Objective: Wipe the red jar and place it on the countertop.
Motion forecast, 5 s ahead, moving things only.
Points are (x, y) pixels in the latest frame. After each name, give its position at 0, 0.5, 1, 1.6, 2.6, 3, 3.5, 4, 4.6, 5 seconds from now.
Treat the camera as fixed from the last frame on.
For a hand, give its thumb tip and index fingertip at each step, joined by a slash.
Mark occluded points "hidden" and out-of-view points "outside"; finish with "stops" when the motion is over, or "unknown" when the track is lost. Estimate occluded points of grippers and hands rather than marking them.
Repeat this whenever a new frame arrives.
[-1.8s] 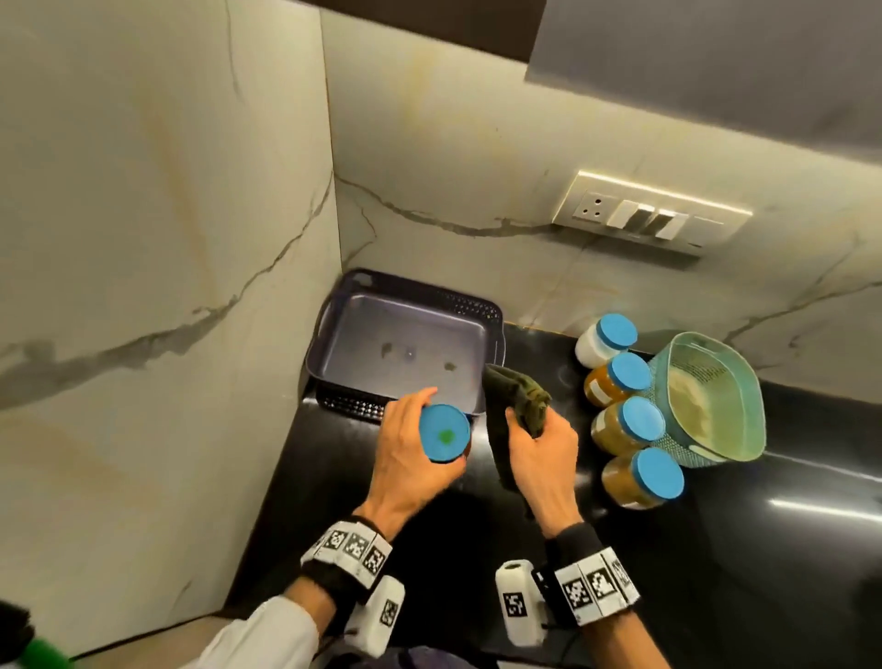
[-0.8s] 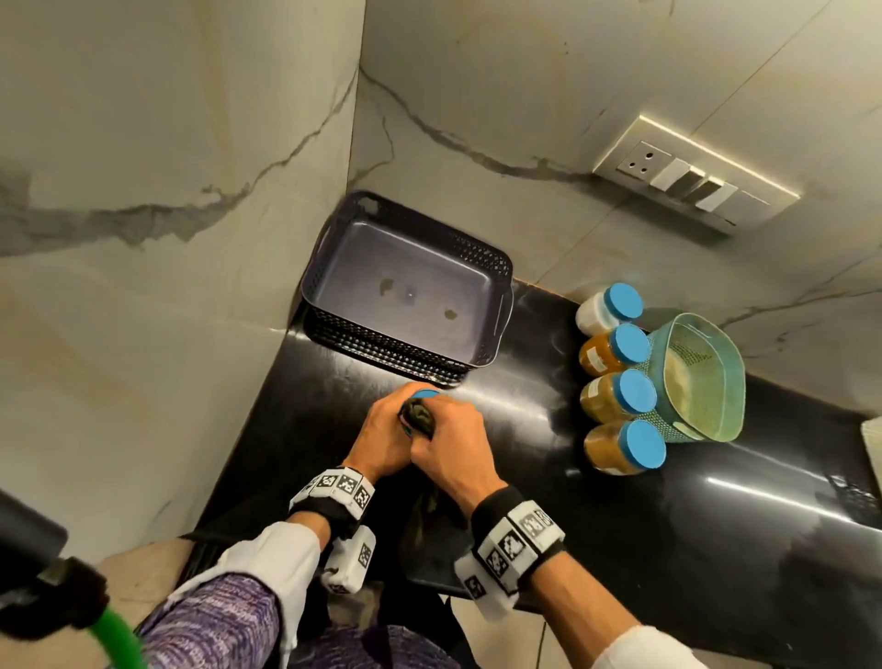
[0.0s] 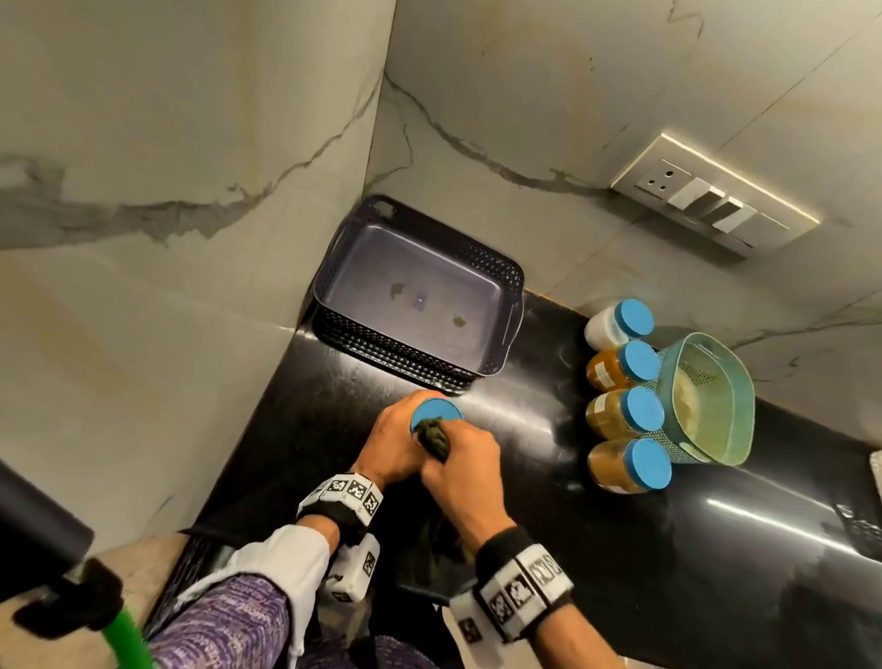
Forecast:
red jar with blue lid: (433, 417) (426, 449) (430, 446) hidden (450, 441) (458, 425) (487, 404) (495, 361) (493, 348) (518, 328)
dark green rag: (433, 439) (456, 443) (447, 422) (445, 423) (457, 499) (508, 496) (525, 446) (547, 388) (558, 355) (565, 352)
left hand: (442, 431)/(447, 406) (448, 465)/(443, 405) (447, 476)/(456, 427) (448, 436)/(454, 427) (469, 457)/(464, 415) (487, 458)/(464, 397) (538, 380)/(518, 337) (548, 312)/(513, 283) (549, 273)/(513, 267) (578, 265)/(528, 256)
right hand: (429, 458)/(426, 455) (444, 422)/(443, 412) (433, 430)/(432, 417) (432, 420)/(447, 422) (482, 428)/(496, 429) (547, 443)/(536, 438) (556, 342)/(536, 334) (563, 315)/(555, 276) (538, 324)/(554, 267) (491, 352)/(588, 260)

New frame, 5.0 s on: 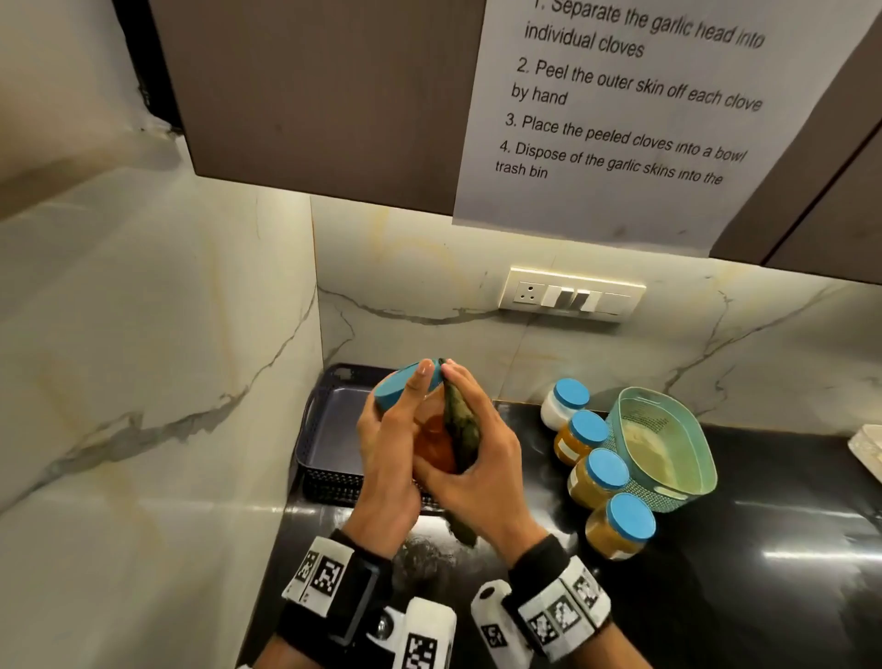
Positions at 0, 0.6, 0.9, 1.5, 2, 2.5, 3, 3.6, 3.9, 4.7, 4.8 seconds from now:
red jar with blue lid: (427, 425) (439, 408) (450, 418) (419, 414) (473, 414) (465, 422) (438, 410) (466, 433) (441, 424) (444, 412) (450, 404)
dark green rag: (462, 430) (486, 423) (497, 416) (460, 443) (522, 457) (518, 440) (498, 405) (518, 477) (507, 450) (502, 427) (495, 414)
left hand: (438, 373)/(426, 376) (457, 362)/(453, 350) (471, 375)/(456, 355) (443, 361)/(428, 358) (485, 387)/(474, 343) (481, 382)/(462, 352) (457, 351)/(431, 333) (492, 405)/(467, 342) (481, 390)/(460, 352) (479, 371)/(444, 338) (481, 365)/(446, 340)
right hand: (414, 447)/(452, 368) (425, 428)/(476, 352) (477, 371)/(467, 345) (442, 452)/(447, 371) (483, 436)/(502, 350) (489, 382)/(480, 363) (457, 405)/(464, 338) (494, 457)/(499, 368) (458, 432)/(485, 360) (468, 408)/(485, 344) (449, 412)/(479, 336)

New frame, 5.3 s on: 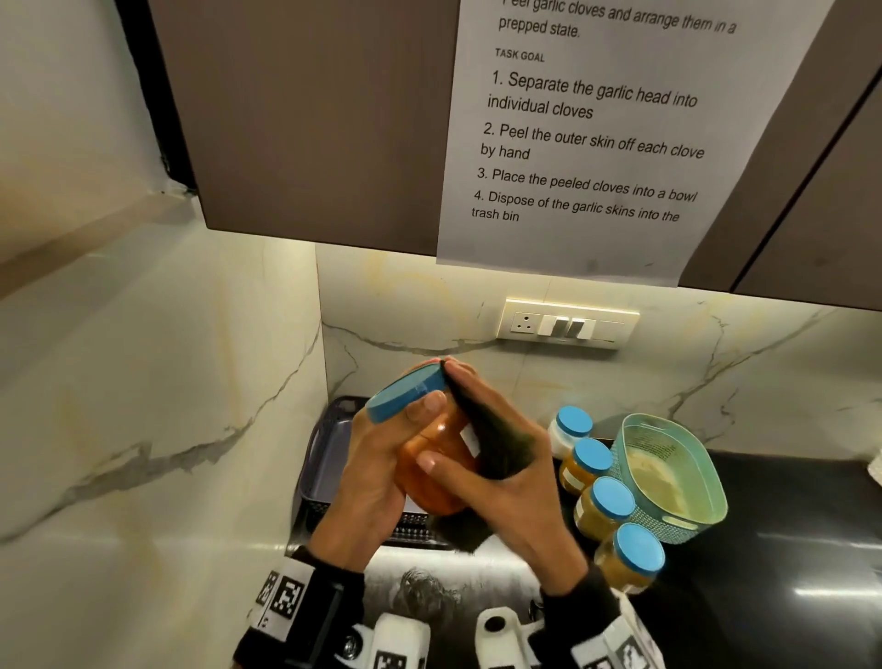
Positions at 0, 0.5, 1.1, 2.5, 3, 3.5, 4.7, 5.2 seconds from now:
red jar with blue lid: (431, 444) (406, 442) (440, 424) (460, 407) (438, 430) (425, 428) (436, 425) (434, 436)
dark green rag: (493, 444) (463, 456) (495, 431) (513, 413) (491, 425) (471, 443) (489, 439) (493, 445)
left hand: (444, 415)/(443, 381) (428, 407)/(420, 373) (447, 412)/(429, 369) (440, 380)/(442, 357) (452, 392)/(450, 372) (446, 366)/(443, 366) (455, 383)/(445, 372) (441, 381)/(447, 371)
right hand: (425, 455)/(448, 372) (434, 437)/(433, 375) (428, 449)/(463, 364) (460, 427)/(481, 344) (424, 445)/(455, 351) (412, 459)/(459, 354) (414, 459)/(462, 359) (413, 472)/(457, 368)

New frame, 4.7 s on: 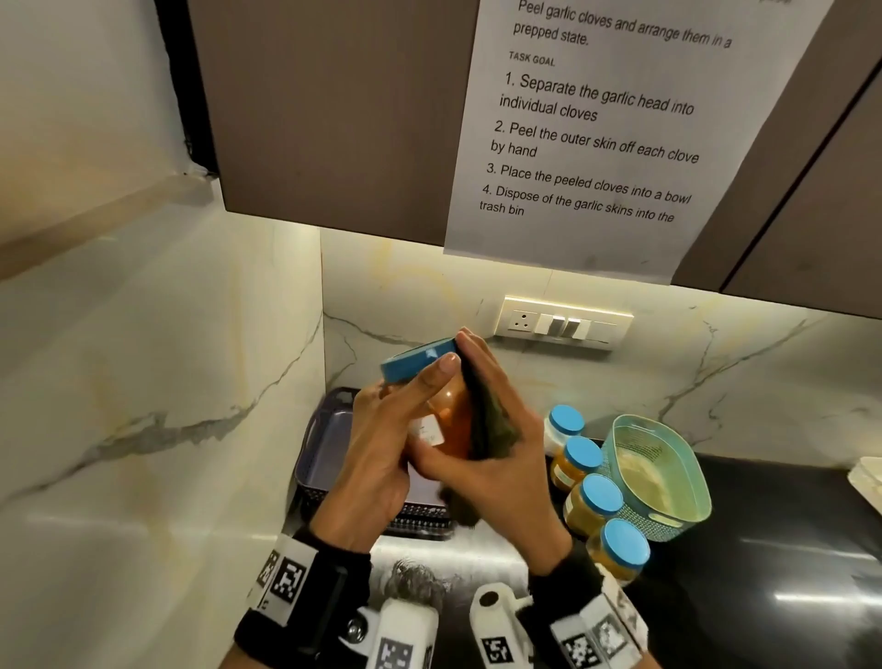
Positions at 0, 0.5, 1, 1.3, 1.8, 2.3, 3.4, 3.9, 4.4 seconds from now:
red jar with blue lid: (438, 407) (437, 417) (416, 420) (465, 406) (439, 422) (442, 421) (427, 381) (398, 386) (440, 415)
dark green rag: (488, 421) (492, 425) (459, 445) (508, 462) (495, 430) (507, 420) (425, 489) (425, 468) (442, 509)
left hand: (458, 367)/(447, 359) (446, 362)/(448, 358) (441, 358)/(439, 365) (458, 361)/(467, 358) (456, 357)/(454, 365) (452, 381)/(452, 366) (442, 350)/(403, 302) (438, 390)/(376, 339) (468, 407)/(425, 361)
right hand: (417, 437)/(465, 344) (415, 448)/(461, 353) (407, 453)/(447, 358) (473, 416)/(490, 339) (425, 444)/(466, 348) (445, 439)/(474, 350) (466, 355)/(426, 351) (472, 397)/(436, 380) (485, 400)/(438, 399)

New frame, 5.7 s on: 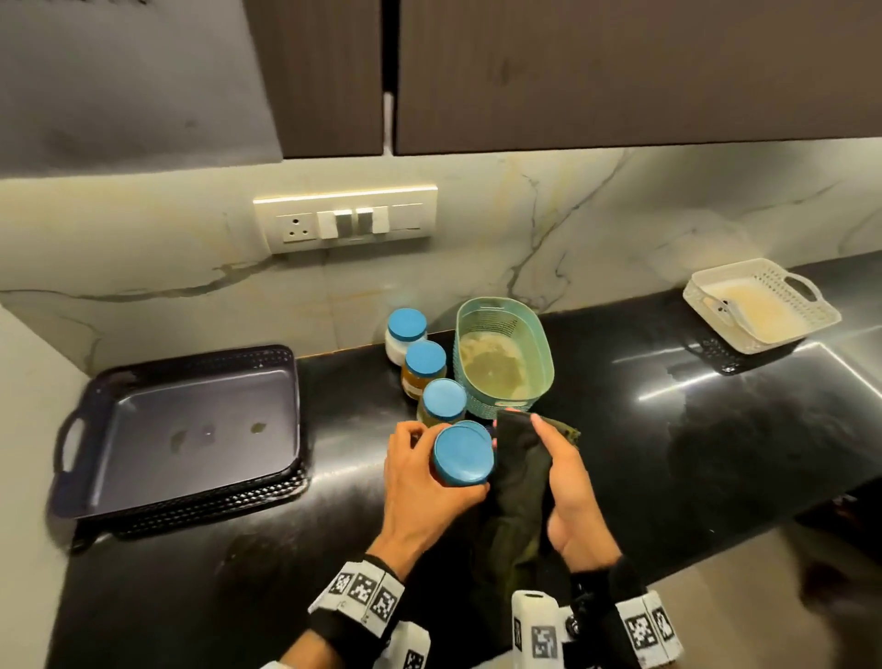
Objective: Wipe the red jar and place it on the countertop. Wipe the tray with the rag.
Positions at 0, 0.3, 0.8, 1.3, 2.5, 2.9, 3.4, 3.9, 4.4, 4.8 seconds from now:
red jar with blue lid: (460, 457) (504, 481) (497, 494) (515, 486) stops
dark green rag: (515, 497) (565, 496) (549, 475) (379, 460) (288, 485) (284, 502) (201, 589) (223, 587) (267, 528) (189, 605)
dark perforated plastic tray: (186, 439) (186, 439) (186, 439) (186, 439) (309, 508) (323, 510) (326, 502) (321, 503) (325, 497) (328, 496)
left hand: (488, 488)/(458, 432) (533, 509)/(502, 454) (534, 513)/(498, 461) (278, 492)/(275, 467) (118, 615)/(110, 611) (125, 601)/(122, 604) (130, 614)/(117, 606) stops
right hand: (529, 418)/(503, 420) (579, 428)/(561, 420) (563, 406)/(548, 410) (389, 431)/(384, 411) (299, 509)/(294, 484) (280, 518)/(297, 513) (167, 570)/(190, 562) (216, 564)/(230, 549) (242, 504)/(248, 487) (144, 596)/(143, 582)

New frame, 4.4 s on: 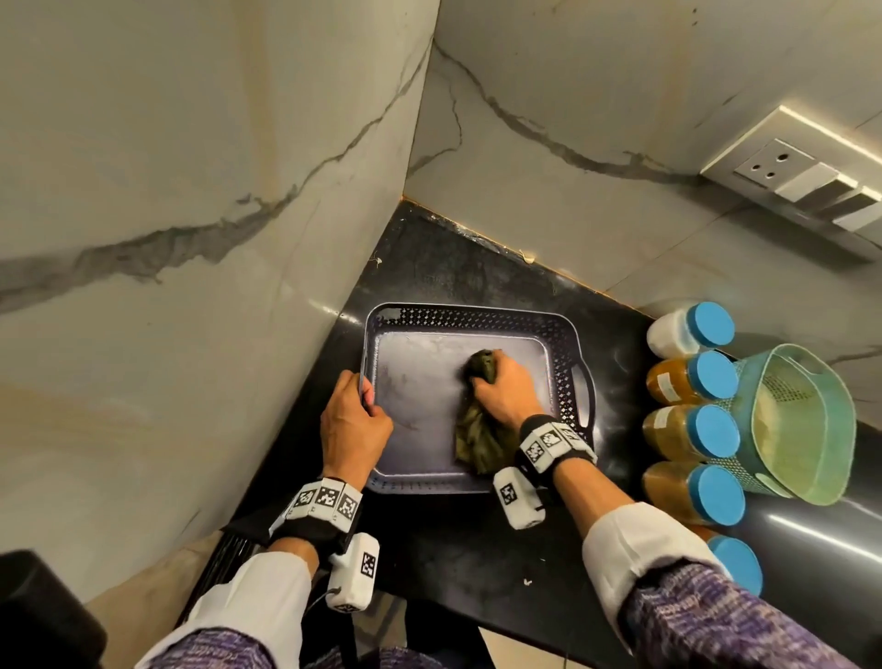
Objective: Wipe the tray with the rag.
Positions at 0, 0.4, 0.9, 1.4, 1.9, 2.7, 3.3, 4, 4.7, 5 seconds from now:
dark green rag: (480, 418) (402, 436) (397, 402) (411, 477) (437, 378) (435, 440) (422, 434) (418, 438) (413, 442) (456, 464)
dark perforated plastic tray: (475, 397) (477, 395) (482, 394) (485, 410) (482, 405) (488, 411) (492, 470) (484, 479) (491, 463) (474, 459)
left hand: (364, 414)/(365, 404) (365, 414)/(366, 403) (379, 407)/(355, 404) (385, 429)/(403, 387) (381, 431)/(402, 379) (391, 439)/(399, 384) (402, 447)/(361, 403) (364, 469)/(392, 398) (383, 459)/(353, 394) (358, 449)/(387, 402)
right hand: (473, 384)/(479, 370) (377, 403)/(376, 389) (383, 390)/(376, 370) (424, 490)/(410, 469) (440, 350)/(434, 329) (437, 412)/(416, 390) (408, 405)/(401, 388) (400, 502)/(377, 481) (407, 424)/(384, 392) (390, 488)/(365, 460)

